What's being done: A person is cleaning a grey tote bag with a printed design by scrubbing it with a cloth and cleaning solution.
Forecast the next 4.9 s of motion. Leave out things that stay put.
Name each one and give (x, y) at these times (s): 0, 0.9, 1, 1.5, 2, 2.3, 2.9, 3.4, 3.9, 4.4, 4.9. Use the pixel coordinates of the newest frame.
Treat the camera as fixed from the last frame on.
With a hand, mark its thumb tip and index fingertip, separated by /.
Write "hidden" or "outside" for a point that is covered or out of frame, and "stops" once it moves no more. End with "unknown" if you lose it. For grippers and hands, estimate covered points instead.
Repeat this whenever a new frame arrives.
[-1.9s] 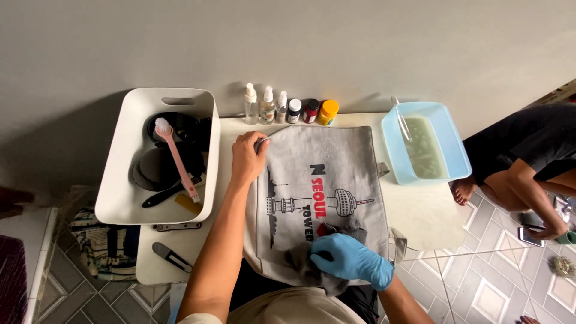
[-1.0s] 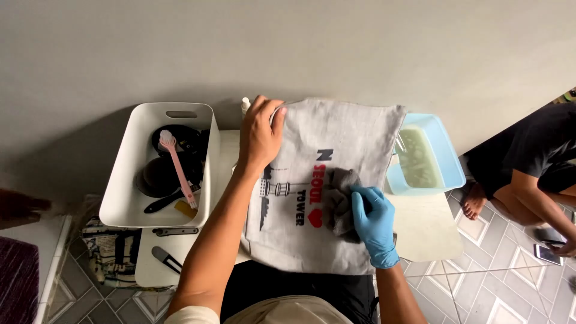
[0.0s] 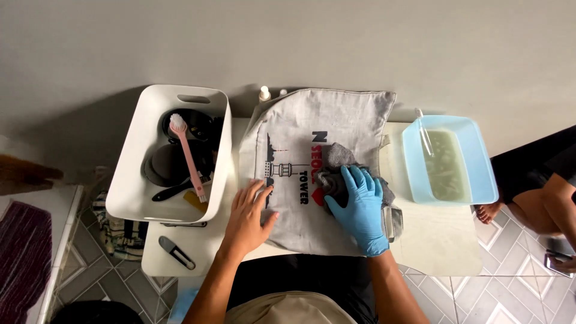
dark grey cloth: (342, 178) (320, 209) (316, 213) (340, 257) (321, 208) (328, 204) (345, 197) (320, 184) (358, 185) stops
left hand: (277, 215)/(272, 189) (281, 176)/(274, 154) (283, 175)/(274, 154) (284, 179)/(273, 155) (292, 196)/(301, 166) (295, 194)/(299, 168) (300, 193)/(301, 171) (302, 193)/(301, 174) (304, 191)/(301, 168) (330, 165)/(333, 148) (325, 160)/(331, 153)
right hand: (327, 201)/(343, 168) (291, 227)/(275, 202) (292, 237)/(271, 212) (325, 276)/(308, 262) (317, 229)/(317, 194) (330, 222)/(330, 193) (335, 208)/(353, 178) (323, 197)/(322, 174) (361, 188)/(374, 165) (360, 185)/(370, 162) (360, 186)/(369, 162)

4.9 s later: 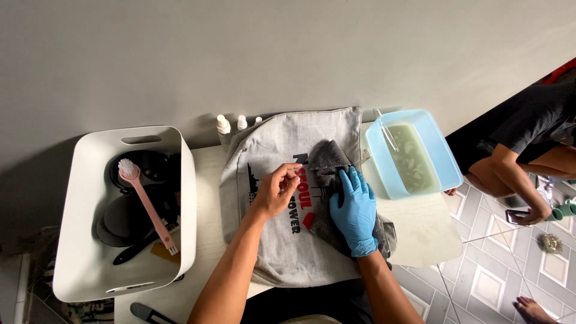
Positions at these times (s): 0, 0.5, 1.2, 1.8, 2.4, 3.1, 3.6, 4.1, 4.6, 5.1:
dark grey cloth: (331, 193) (346, 206) (349, 215) (454, 249) (508, 314) (525, 320) (511, 259) (422, 236) (424, 240) (410, 244)
left hand: (297, 178)/(302, 169) (295, 177)/(300, 168) (319, 198)/(320, 187) (414, 278)/(414, 268) (466, 298)/(438, 303) (453, 289)/(441, 285) (432, 277)/(435, 270) (408, 254)/(410, 242) (419, 238)/(422, 224) (412, 196)/(410, 194)
right hand: (336, 195)/(340, 171) (376, 208)/(383, 188) (387, 212)/(382, 200) (477, 288)/(524, 229) outside unknown

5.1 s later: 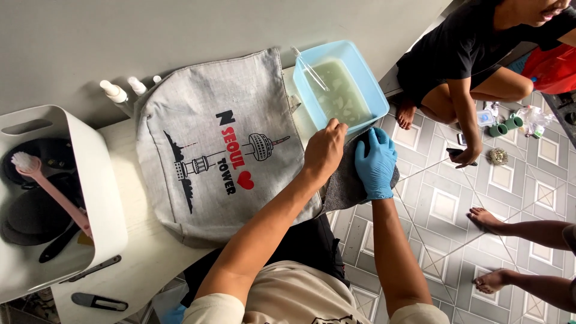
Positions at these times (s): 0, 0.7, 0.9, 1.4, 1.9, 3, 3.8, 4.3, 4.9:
dark grey cloth: (349, 178) (347, 178) (346, 178) (349, 176) (351, 173) (361, 169) stops
left hand: (342, 132)/(342, 130) (339, 122)/(341, 120) (340, 124)/(342, 120) (339, 131)/(340, 129) (339, 133)/(340, 131) (173, 194)/(152, 181) (192, 203)/(164, 184) (190, 202)/(172, 186) (185, 201)/(175, 188)
right hand: (358, 143)/(368, 129) (360, 148)/(362, 128) (358, 148)/(361, 122) (366, 142)/(373, 127) (357, 155)/(369, 135) (356, 157)/(363, 137) (357, 158)/(363, 138) (299, 178)/(291, 161) (255, 183)/(261, 157)

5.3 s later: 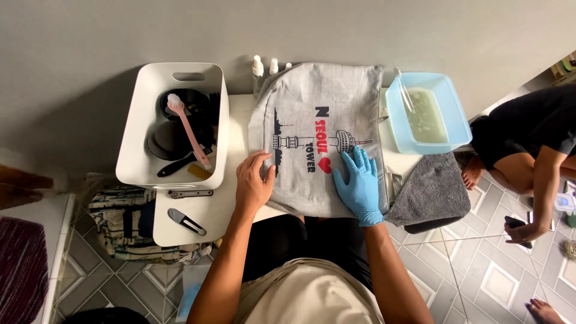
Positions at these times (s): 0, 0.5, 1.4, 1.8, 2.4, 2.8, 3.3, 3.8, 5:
grey printed tote bag: (319, 140) (319, 140) (319, 140) (319, 140) (319, 140) (317, 154) (311, 175) stops
left hand: (274, 167)/(271, 156) (274, 168)/(272, 157) (277, 170)/(274, 159) (277, 170)/(273, 157) (276, 171)/(274, 159) (273, 174)/(273, 167) (278, 126)/(271, 109) (258, 122)/(258, 113) (264, 124)/(257, 113)
right hand: (334, 171)/(343, 153) (335, 170)/(343, 153) (338, 171)/(344, 155) (339, 171)/(344, 155) (338, 171)/(344, 155) (341, 187)/(345, 169) (348, 190)/(345, 181) (346, 184)/(346, 177) (348, 185)/(346, 176)

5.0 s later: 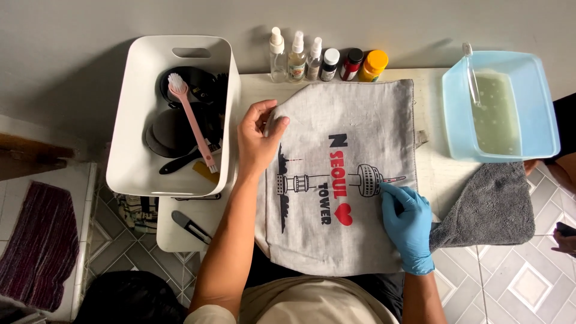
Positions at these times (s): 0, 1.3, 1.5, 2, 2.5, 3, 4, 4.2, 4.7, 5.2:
grey printed tote bag: (337, 178) (341, 182) (343, 179) (346, 174) (347, 179) (346, 176) (348, 177) (349, 177) (355, 180) (355, 182)
clear white toothbrush: (472, 75) (472, 75) (472, 75) (472, 75) (472, 75) (472, 75) (472, 75) (472, 75) (472, 75) (503, 64)
left hand: (284, 118)/(275, 104) (277, 115)/(278, 109) (279, 120)/(281, 112) (285, 123)/(290, 113) (284, 132)/(295, 122) (287, 126)/(292, 118) (296, 120)/(300, 117) (301, 121)/(306, 114) stops
right hand: (383, 196)/(381, 185) (368, 256)/(357, 239) (371, 260)/(365, 243) (371, 230)/(374, 234) (367, 263)/(363, 255) (339, 217)/(328, 188) (336, 143)/(330, 120) (349, 138)/(342, 119) (478, 90)/(489, 76) (498, 82)/(497, 77)

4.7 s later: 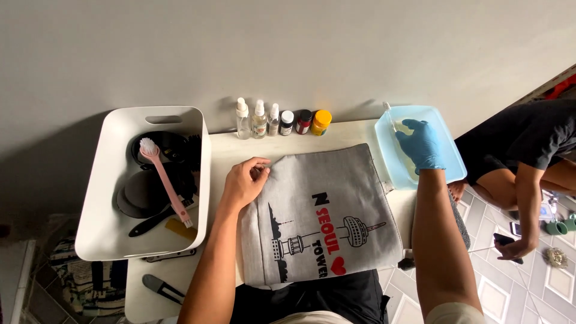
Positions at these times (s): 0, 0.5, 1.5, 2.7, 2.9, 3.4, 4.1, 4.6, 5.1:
clear white toothbrush: (392, 120) (410, 116) (354, 156) (282, 201) (288, 189) (401, 131) (312, 178) (299, 171) (274, 181)
left hand: (266, 171)/(269, 164) (265, 171)/(269, 165) (265, 172)/(266, 170) (260, 172)/(264, 166) (261, 171)/(264, 167) (260, 170)/(265, 167) (260, 171)/(264, 167) (259, 171)/(264, 167) (253, 170)/(265, 165)
right hand: (399, 134)/(404, 123) (410, 127)/(409, 124) (369, 163)/(365, 158) (300, 200)/(293, 197) (303, 197)/(297, 194) (416, 143)/(409, 136) (330, 189)/(322, 181) (310, 185)/(302, 177) (295, 190)/(285, 181)

